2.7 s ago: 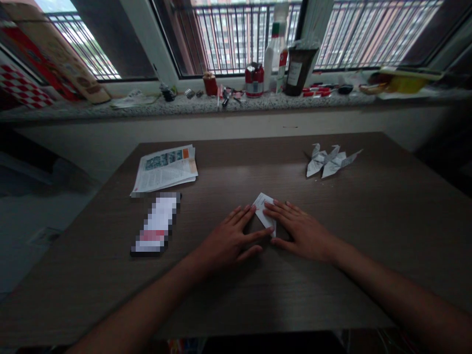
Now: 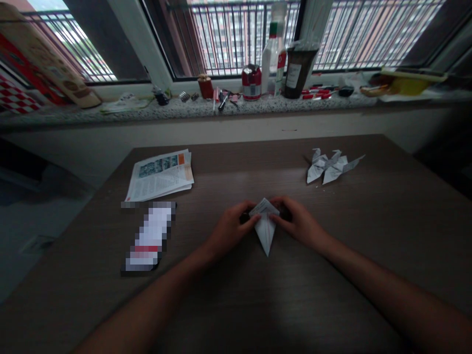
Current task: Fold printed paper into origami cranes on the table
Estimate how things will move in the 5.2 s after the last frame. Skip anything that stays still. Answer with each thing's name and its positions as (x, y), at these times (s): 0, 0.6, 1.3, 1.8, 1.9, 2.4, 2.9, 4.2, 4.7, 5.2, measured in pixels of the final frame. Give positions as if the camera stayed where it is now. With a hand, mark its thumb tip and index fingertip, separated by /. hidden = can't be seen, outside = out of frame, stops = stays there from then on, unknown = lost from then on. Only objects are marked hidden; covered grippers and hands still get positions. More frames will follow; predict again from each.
partly folded printed origami paper: (265, 223) (266, 228) (266, 233) (268, 230) (268, 230) (267, 234) (267, 232) (269, 239) (261, 226) (261, 224)
left hand: (261, 217)/(262, 209) (263, 217)/(265, 214) (259, 220)/(265, 217) (263, 218)/(262, 211) (262, 218)/(262, 211) (263, 218)/(263, 215) (258, 211)/(257, 219) (264, 220)/(263, 228) (265, 222)/(263, 218) (263, 220)/(261, 215)
right hand: (271, 216)/(268, 206) (271, 217)/(270, 217) (276, 216)/(272, 214) (274, 216)/(271, 210) (274, 215)/(272, 217) (270, 218)/(271, 225) (271, 217)/(273, 223) (272, 221)/(273, 230) (273, 218)/(270, 224) (270, 227)/(266, 211)

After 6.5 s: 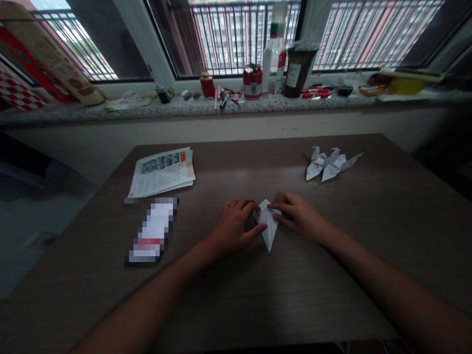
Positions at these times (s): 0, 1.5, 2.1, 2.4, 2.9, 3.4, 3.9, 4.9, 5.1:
partly folded printed origami paper: (268, 223) (271, 228) (271, 227) (271, 227) (271, 224) (269, 223) (267, 214) (262, 213) (262, 214)
left hand: (264, 226)/(261, 213) (260, 236)/(266, 229) (264, 246)/(267, 232) (265, 248)/(268, 231) (257, 224)/(266, 220) (258, 220)/(264, 213) (255, 208)/(259, 208) (255, 194)/(258, 188) (252, 197)/(255, 192)
right hand: (275, 217)/(267, 208) (285, 242)/(278, 232) (283, 239)/(279, 234) (281, 232)/(279, 232) (279, 239)/(269, 216) (277, 216)/(268, 211) (271, 207)/(268, 203) (267, 211)/(260, 196) (269, 213)/(268, 202)

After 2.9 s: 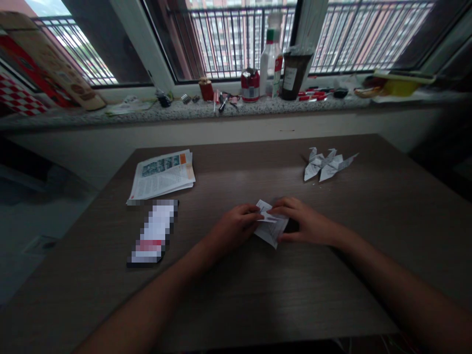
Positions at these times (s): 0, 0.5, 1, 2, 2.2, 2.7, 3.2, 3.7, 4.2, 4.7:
partly folded printed origami paper: (270, 224) (268, 223) (266, 215) (262, 213) (262, 215) (263, 217) (262, 220) stops
left hand: (257, 224)/(265, 220) (257, 221)/(263, 214) (254, 209)/(258, 209) (254, 195)/(257, 189) (251, 198)/(254, 193) (255, 211)/(253, 202) (258, 209)/(254, 202) (256, 208)/(254, 209) (254, 209)/(259, 210) (255, 213)/(259, 212)
right hand: (278, 239)/(268, 216) (276, 216)/(267, 211) (270, 207)/(267, 204) (266, 211)/(259, 197) (268, 213)/(267, 203) (272, 213)/(271, 209) (271, 214)/(271, 210) (274, 213)/(270, 211) (275, 213)/(270, 211) (277, 215)/(268, 207)

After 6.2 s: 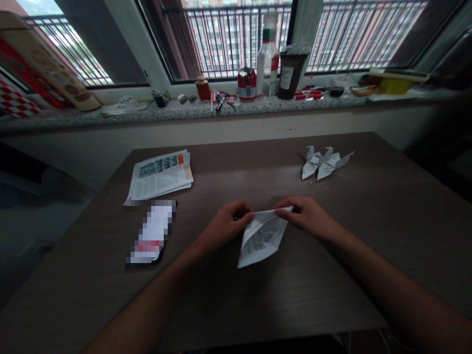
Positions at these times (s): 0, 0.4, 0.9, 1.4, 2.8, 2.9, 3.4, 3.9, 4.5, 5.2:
partly folded printed origami paper: (263, 235) (261, 235) (265, 250) (272, 222) (270, 235) (270, 235) (269, 235) (272, 237) (276, 243) (280, 252)
left hand: (255, 215)/(253, 219) (255, 215)/(253, 219) (262, 225)/(259, 230) (260, 226)/(262, 211) (245, 206)/(252, 206) (249, 206)/(253, 207) (249, 204)/(250, 204) (251, 211)/(256, 209) (263, 222)/(260, 227) (266, 229)/(266, 232)
right hand: (276, 212)/(275, 213) (280, 210)/(280, 217) (269, 226)/(276, 232) (281, 207)/(285, 217) (272, 225)/(271, 225) (273, 225)/(272, 226) (272, 226)/(272, 227) (274, 227)/(274, 227) (273, 225)/(274, 230) (272, 230)/(272, 237)

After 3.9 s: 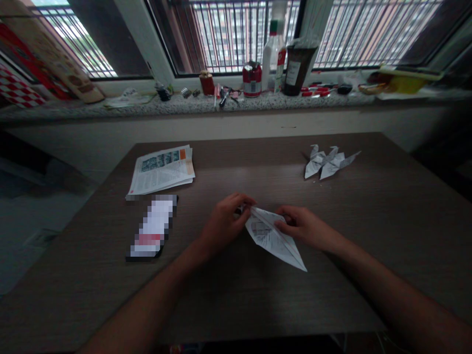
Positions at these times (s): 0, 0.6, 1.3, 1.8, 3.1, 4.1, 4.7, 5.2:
partly folded printed origami paper: (272, 235) (276, 241) (279, 250) (282, 238) (278, 238) (276, 230) (276, 218) (267, 218)
left hand: (252, 209)/(256, 207) (263, 220)/(261, 225) (266, 227)/(266, 230) (254, 220)/(256, 222) (252, 222)/(251, 224) (246, 216)/(247, 219) (251, 205)/(245, 190) (250, 205)/(254, 203)
right hand: (274, 225)/(274, 226) (274, 223)/(274, 229) (272, 228)/(271, 235) (278, 221)/(278, 229) (278, 221)/(274, 220) (283, 218)/(289, 226) (285, 208)/(287, 214) (277, 211)/(284, 213)

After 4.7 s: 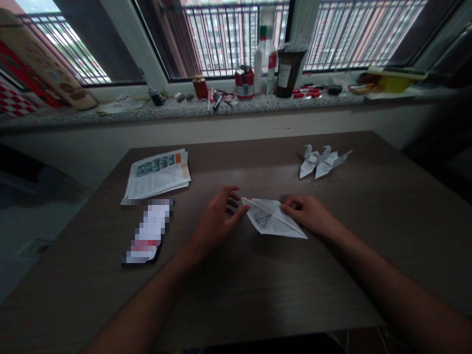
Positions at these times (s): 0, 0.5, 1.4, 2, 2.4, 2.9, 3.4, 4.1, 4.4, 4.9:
partly folded printed origami paper: (272, 218) (263, 219) (264, 217) (262, 223) (263, 226) (264, 224) (264, 222) (268, 222) (269, 222) (263, 220)
left hand: (247, 206)/(241, 192) (246, 206)/(250, 204) (252, 225)/(253, 217) (248, 217)/(253, 216) (253, 224)/(259, 217) (251, 227)/(260, 219) (251, 223)/(260, 217) (249, 204)/(251, 203) (248, 204)/(250, 203) (250, 210)/(251, 212)
right hand: (281, 208)/(283, 214) (273, 211)/(280, 213) (276, 205)/(277, 192) (270, 211)/(272, 209) (271, 214)/(270, 213) (279, 216)/(271, 213) (271, 221)/(269, 210) (269, 220)/(271, 216) (269, 220)/(272, 216) (270, 221)/(265, 207)

